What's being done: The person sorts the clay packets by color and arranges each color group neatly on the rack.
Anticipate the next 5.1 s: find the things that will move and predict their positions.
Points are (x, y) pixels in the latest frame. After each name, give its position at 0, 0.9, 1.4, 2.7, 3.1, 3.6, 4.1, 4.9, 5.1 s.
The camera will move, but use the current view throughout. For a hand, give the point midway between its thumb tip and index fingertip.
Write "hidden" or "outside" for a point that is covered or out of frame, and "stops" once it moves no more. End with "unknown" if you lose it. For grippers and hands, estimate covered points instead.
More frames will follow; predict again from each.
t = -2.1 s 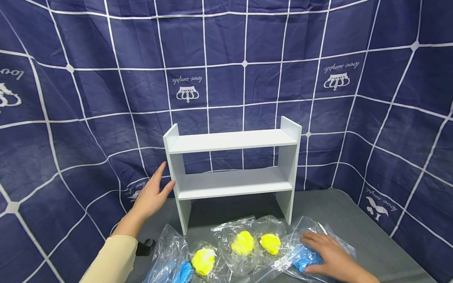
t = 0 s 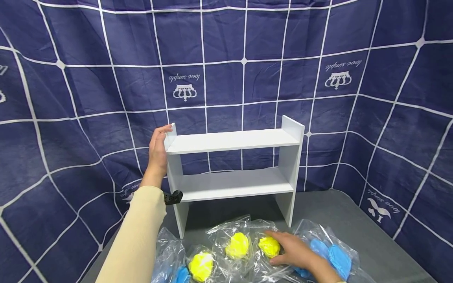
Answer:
yellow clay packet: (269, 246) (271, 244) (274, 228) (270, 121) (271, 125) (271, 133) stops
right hand: (265, 251) (269, 246) (274, 230) (273, 119) (273, 120) (272, 119) (270, 141) (229, 223) (229, 232)

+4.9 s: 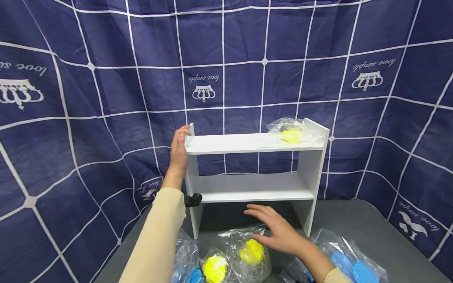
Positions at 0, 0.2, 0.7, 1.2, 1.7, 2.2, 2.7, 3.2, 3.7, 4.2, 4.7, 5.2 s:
yellow clay packet: (252, 252) (252, 252) (252, 252) (252, 253) (252, 252) (253, 252) (253, 246) (249, 230) (247, 187) (245, 130) (250, 127) (252, 135)
right hand: (245, 227) (244, 237) (246, 256) (245, 260) (247, 260) (250, 257) (253, 250) (251, 235) (252, 191) (252, 132) (251, 126) (254, 130)

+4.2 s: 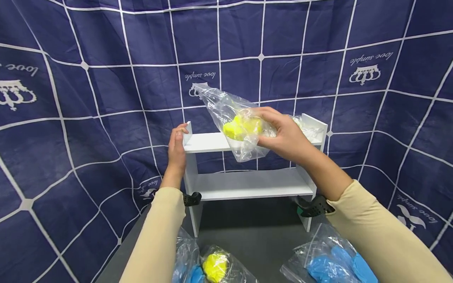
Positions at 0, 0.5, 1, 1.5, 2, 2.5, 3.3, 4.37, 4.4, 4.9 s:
yellow clay packet: (242, 127) (247, 125) (250, 132) (248, 136) stops
right hand: (249, 130) (249, 123) (251, 127) (251, 126) (256, 134) (257, 156) (226, 222) (211, 267) stops

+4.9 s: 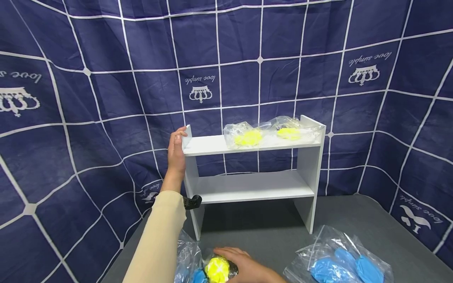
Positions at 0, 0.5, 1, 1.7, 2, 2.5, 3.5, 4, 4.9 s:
yellow clay packet: (217, 270) (219, 270) (222, 267) (223, 260) (226, 253) (232, 225) (228, 134) (224, 117) (217, 137)
right hand: (213, 272) (215, 274) (218, 270) (219, 260) (222, 252) (230, 223) (226, 130) (219, 111) (213, 132)

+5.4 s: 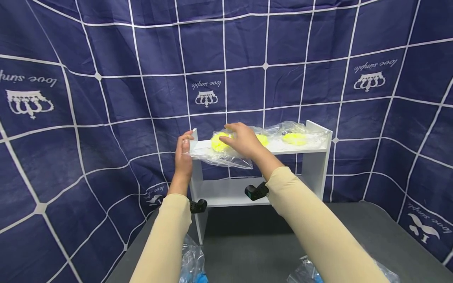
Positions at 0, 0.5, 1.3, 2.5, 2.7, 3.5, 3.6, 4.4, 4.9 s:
blue clay packet: (319, 278) (319, 278) (319, 278) (319, 278) (319, 278) (319, 278) (319, 278) (334, 264) (334, 260)
right hand: (219, 132) (224, 124) (269, 159) (317, 234) (320, 247) (325, 276) (325, 277) (326, 282) outside

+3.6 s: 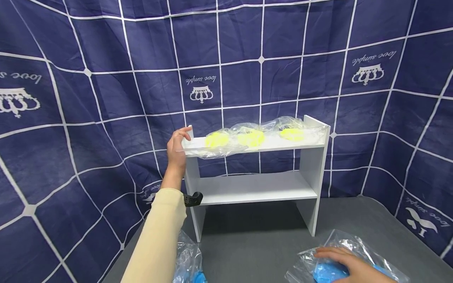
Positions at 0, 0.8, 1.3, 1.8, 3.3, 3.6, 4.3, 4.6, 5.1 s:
blue clay packet: (329, 272) (331, 271) (330, 269) (329, 262) (308, 216) (304, 198) (293, 180) (291, 181) (293, 185)
right hand: (323, 274) (324, 279) (325, 280) (324, 274) (300, 219) (296, 201) (288, 180) stops

